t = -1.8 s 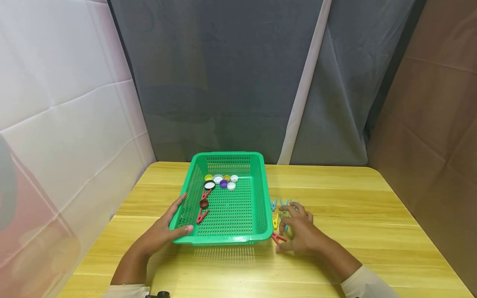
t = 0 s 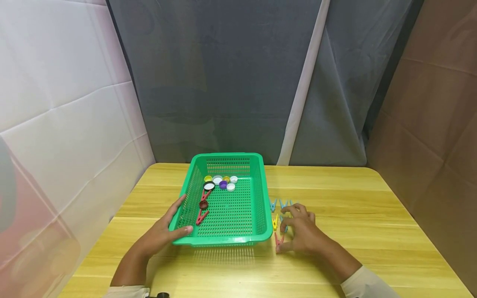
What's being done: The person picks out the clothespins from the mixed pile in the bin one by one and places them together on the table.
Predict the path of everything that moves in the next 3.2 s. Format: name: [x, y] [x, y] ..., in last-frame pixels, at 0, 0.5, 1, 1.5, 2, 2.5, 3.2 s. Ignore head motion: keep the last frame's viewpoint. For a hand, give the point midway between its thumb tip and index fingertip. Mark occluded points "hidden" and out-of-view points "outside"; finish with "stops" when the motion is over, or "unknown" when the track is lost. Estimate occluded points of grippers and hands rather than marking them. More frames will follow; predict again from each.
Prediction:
right hand: [268, 242] [265, 242] [263, 243] [262, 241] [263, 232] [266, 209] [238, 183]

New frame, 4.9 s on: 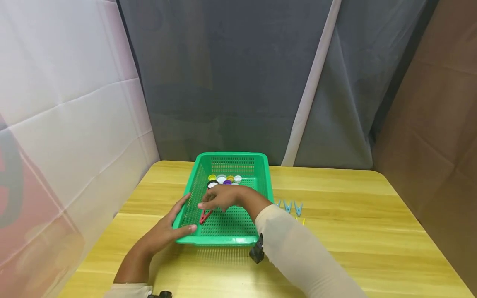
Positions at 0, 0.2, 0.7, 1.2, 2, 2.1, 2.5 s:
red clothespin: [204, 217] [204, 217] [204, 217] [204, 217] [211, 215] [215, 213] [223, 204]
right hand: [191, 205] [193, 209] [194, 212] [194, 214] [197, 212] [201, 211] [210, 205]

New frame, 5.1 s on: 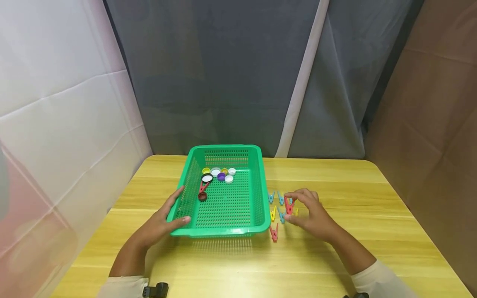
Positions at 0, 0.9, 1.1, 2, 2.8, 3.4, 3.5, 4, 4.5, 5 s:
red clothespin: [289, 207] [286, 229] [286, 230] stops
right hand: [273, 206] [271, 228] [270, 230] [269, 233] [270, 226] [273, 215] [273, 212] [267, 194] [242, 183] [211, 169]

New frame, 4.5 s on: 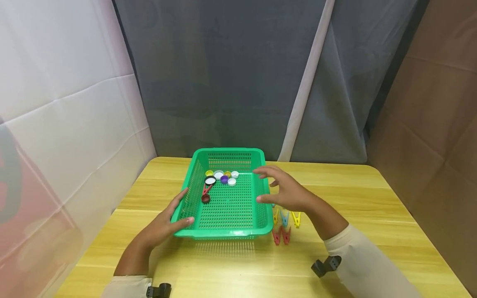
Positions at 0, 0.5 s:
right hand: [245, 185] [215, 172]

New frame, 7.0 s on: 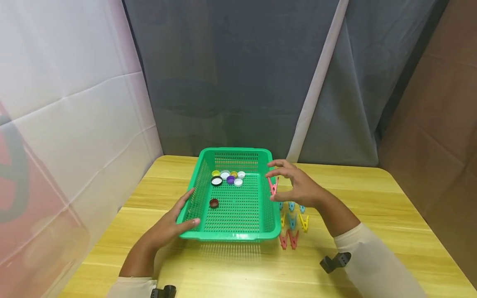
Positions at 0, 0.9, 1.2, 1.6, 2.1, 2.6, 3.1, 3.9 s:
red clothespin: [274, 186] [308, 223] [311, 229] [310, 236] [307, 240] stops
right hand: [257, 187] [290, 221] [294, 228] [294, 235] [292, 241] [291, 241] [290, 240] [291, 233]

